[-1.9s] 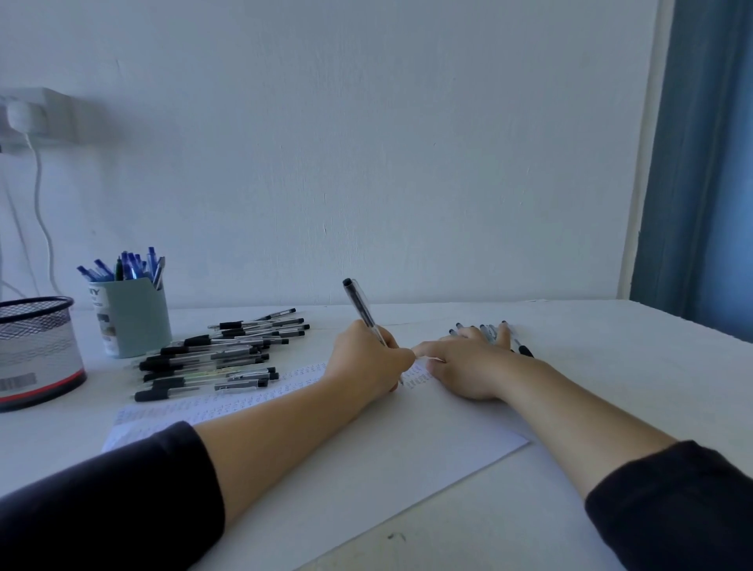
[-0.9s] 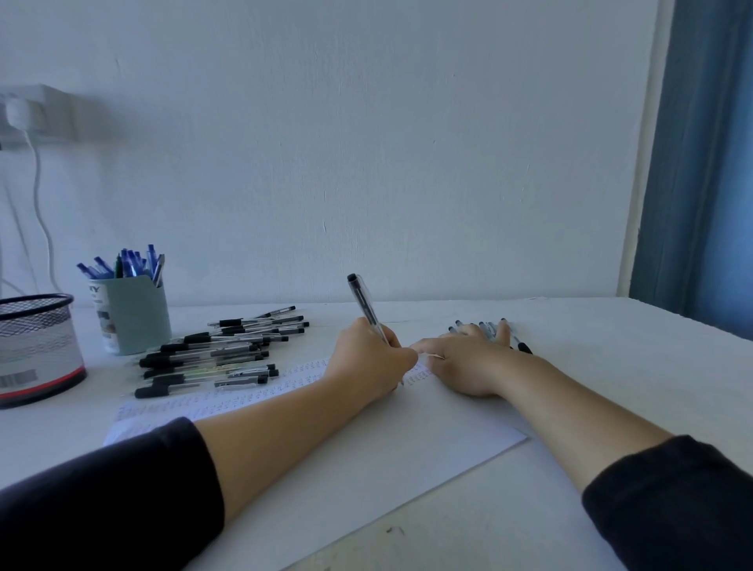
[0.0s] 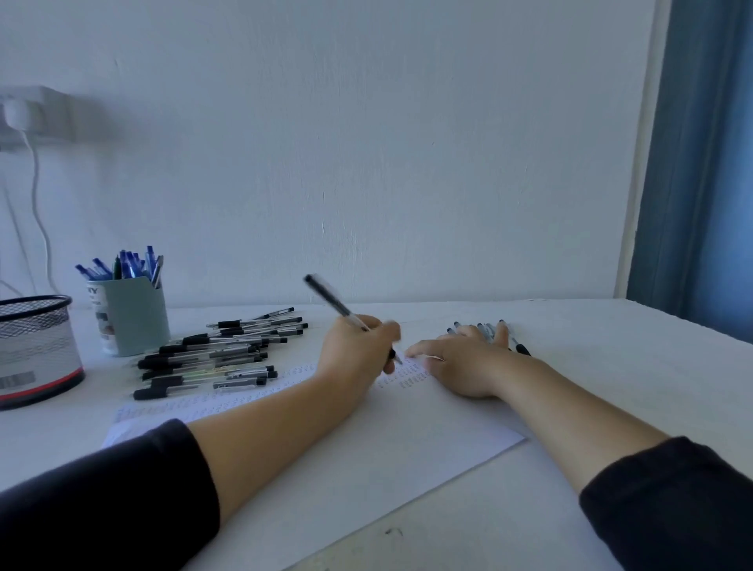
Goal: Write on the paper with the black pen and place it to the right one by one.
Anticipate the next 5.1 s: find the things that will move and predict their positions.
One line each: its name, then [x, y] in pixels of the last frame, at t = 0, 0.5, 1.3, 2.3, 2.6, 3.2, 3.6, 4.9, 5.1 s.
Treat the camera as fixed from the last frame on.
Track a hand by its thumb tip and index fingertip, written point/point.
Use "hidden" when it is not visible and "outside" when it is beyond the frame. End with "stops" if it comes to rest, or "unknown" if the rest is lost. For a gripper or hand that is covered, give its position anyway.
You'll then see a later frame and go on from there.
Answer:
clear pen with black grip: [353, 319] [340, 315] [348, 324] hidden hidden [521, 338] stops
clear pen with black grip: [199, 389] [199, 389] [199, 389] [199, 389] [199, 389] [199, 389] [213, 373] [279, 304] [297, 311]
left hand: [393, 333]/[392, 351] [334, 285]/[344, 293] [338, 292]/[356, 309] [366, 314]/[381, 324] [365, 319]/[379, 326] [207, 391]/[217, 370] [225, 377]/[229, 360] [341, 310]/[313, 318] [352, 315]/[325, 307]
right hand: [428, 349]/[402, 353] [435, 346]/[414, 352] [423, 331]/[414, 331] [533, 342]/[538, 347] [504, 330]/[512, 324] [356, 384]/[359, 355] [358, 386]/[358, 357] [385, 369]/[390, 349] [399, 361]/[394, 351]

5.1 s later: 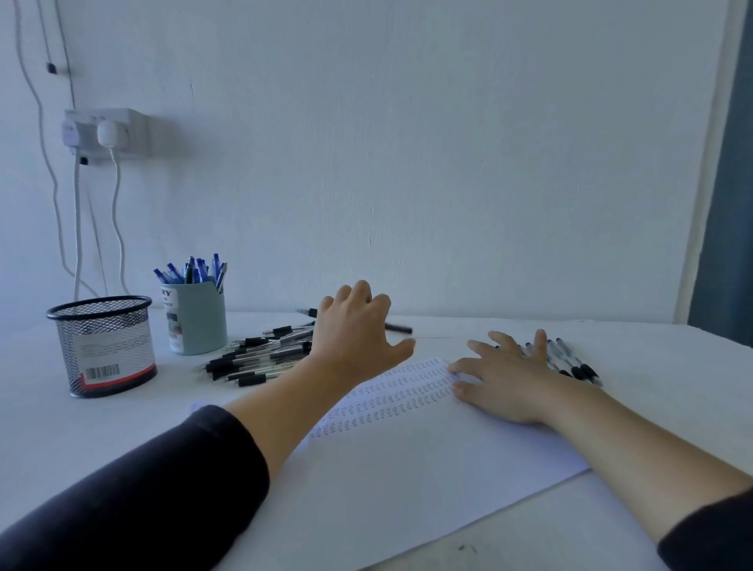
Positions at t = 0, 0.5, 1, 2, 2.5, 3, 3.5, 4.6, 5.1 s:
clear pen with black grip: [354, 321] [393, 312] [424, 339] [428, 342] [428, 342] [430, 341] [430, 341] [388, 328] [393, 327]
left hand: [405, 328]/[378, 319] [428, 316]/[425, 332] [444, 369]/[447, 377] [446, 370]/[447, 379] [447, 371]/[448, 382] [450, 370]/[448, 380] [450, 371]/[450, 381] [382, 310]/[396, 315] [387, 301]/[402, 318]
right hand: [450, 377]/[443, 366] [471, 370]/[448, 365] [476, 372]/[448, 364] [473, 373]/[449, 365] [475, 372]/[447, 366] [476, 373]/[447, 364] [478, 371]/[448, 363] [489, 361]/[462, 364] [482, 355]/[463, 352]

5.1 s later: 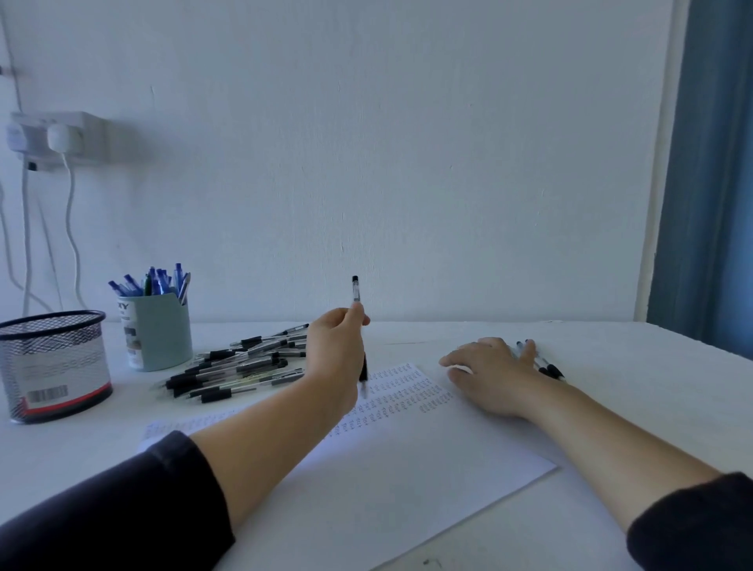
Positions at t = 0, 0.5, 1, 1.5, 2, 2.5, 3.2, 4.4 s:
clear pen with black grip: [360, 336] [403, 333] [565, 363] [554, 362] [543, 361] [543, 361] [543, 361] hidden
clear pen with black grip: hidden hidden hidden hidden hidden hidden [307, 319] [361, 313]
left hand: [356, 308]/[371, 326] [386, 326]/[381, 324] [391, 339]/[390, 330] [388, 344]/[398, 345] [275, 372]/[278, 362] [286, 386]/[278, 372] [363, 326]/[331, 313] [406, 326]/[403, 337]
right hand: [453, 360]/[434, 357] [437, 338]/[436, 344] [583, 368]/[586, 371] [454, 346]/[457, 332] [388, 396]/[391, 371] [407, 378]/[411, 386] [423, 372]/[423, 392] [461, 379]/[419, 374]

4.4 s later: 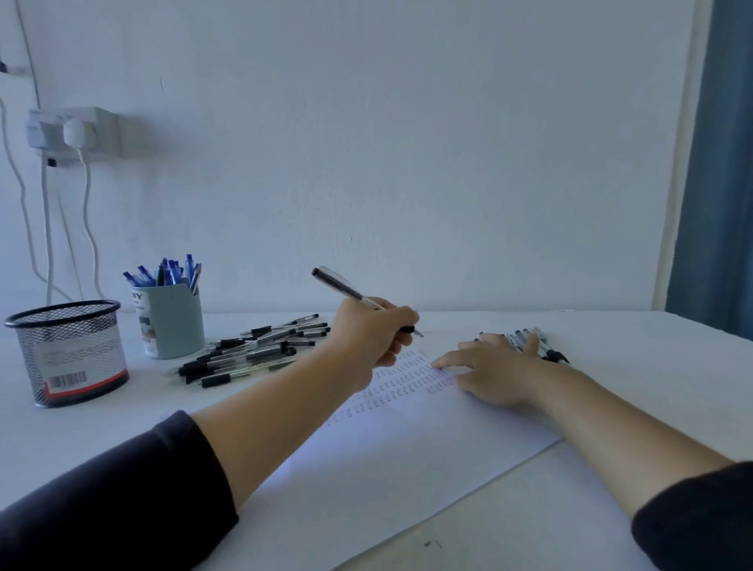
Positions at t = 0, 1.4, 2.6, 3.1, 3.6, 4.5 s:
clear pen with black grip: [367, 301] [393, 336] [395, 336] [398, 335] [357, 320] [363, 335]
left hand: [412, 314]/[410, 325] [417, 362]/[419, 371] [419, 362]/[420, 370] [424, 364]/[422, 374] [389, 313]/[401, 338] [353, 302]/[372, 301]
right hand: [468, 368]/[426, 363] [446, 378]/[428, 363] [447, 378]/[428, 362] [468, 373]/[429, 363] [464, 374]/[428, 363] [460, 361]/[435, 361]

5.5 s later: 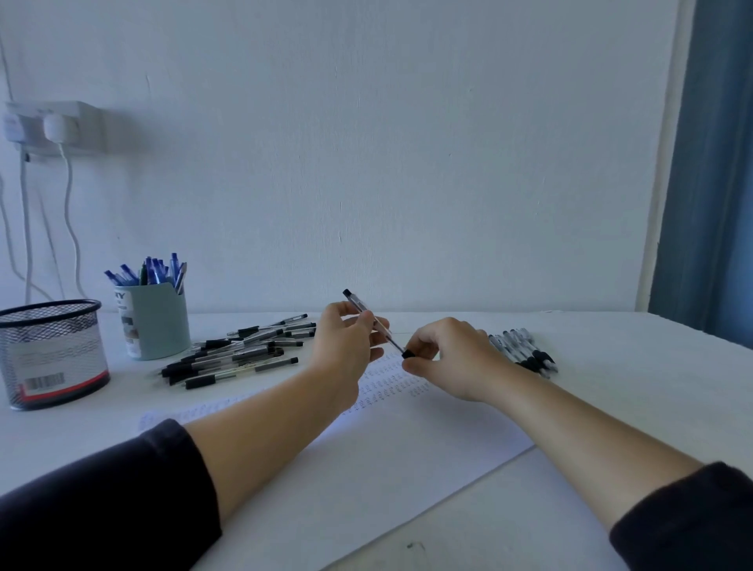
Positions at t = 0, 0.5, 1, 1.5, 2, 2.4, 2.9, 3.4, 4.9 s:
clear pen with black grip: [379, 326] [517, 316] [554, 351] hidden hidden hidden hidden hidden hidden
clear pen with black grip: [238, 372] [238, 372] [238, 372] [238, 372] [235, 372] [261, 333] [287, 320] [303, 330] [381, 339]
left hand: [363, 313]/[367, 307] [381, 325]/[382, 316] [381, 332]/[393, 331] [326, 322]/[335, 326] [267, 368]/[264, 359] [278, 311]/[276, 314] [354, 321]/[310, 325] [345, 327]/[325, 321] [402, 365]/[405, 372]
right hand: [398, 357]/[403, 360] [543, 340]/[538, 342] [553, 351]/[556, 348] [388, 383]/[393, 377] [392, 391]/[392, 377] [397, 376]/[396, 384] [393, 379]/[390, 375] [400, 381]/[392, 367] [433, 367]/[418, 359]

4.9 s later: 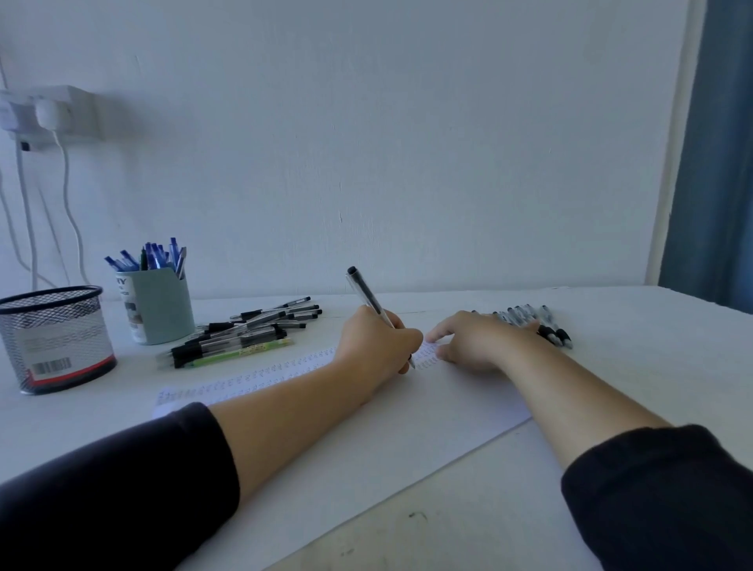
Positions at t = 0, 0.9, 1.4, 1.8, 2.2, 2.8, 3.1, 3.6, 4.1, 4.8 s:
clear pen with black grip: [381, 316] [383, 316] [385, 315] [387, 314] [387, 314] [348, 300] [324, 299] [331, 301] [361, 306] [531, 324]
left hand: [405, 343]/[408, 350] [406, 340]/[407, 348] [407, 341]/[408, 350] [408, 342]/[409, 351] [408, 342]/[411, 351] [385, 301]/[387, 320] [341, 285]/[340, 287] [330, 290]/[350, 298] [357, 292]/[338, 283] [369, 316]/[384, 315]
right hand: [436, 345]/[421, 337] [438, 345]/[423, 337] [442, 344]/[423, 339] [441, 345]/[426, 337] [441, 344]/[430, 336] [443, 345]/[428, 346] [434, 343]/[422, 337] [432, 342]/[420, 336] [394, 306]/[389, 314] [544, 330]/[541, 324]

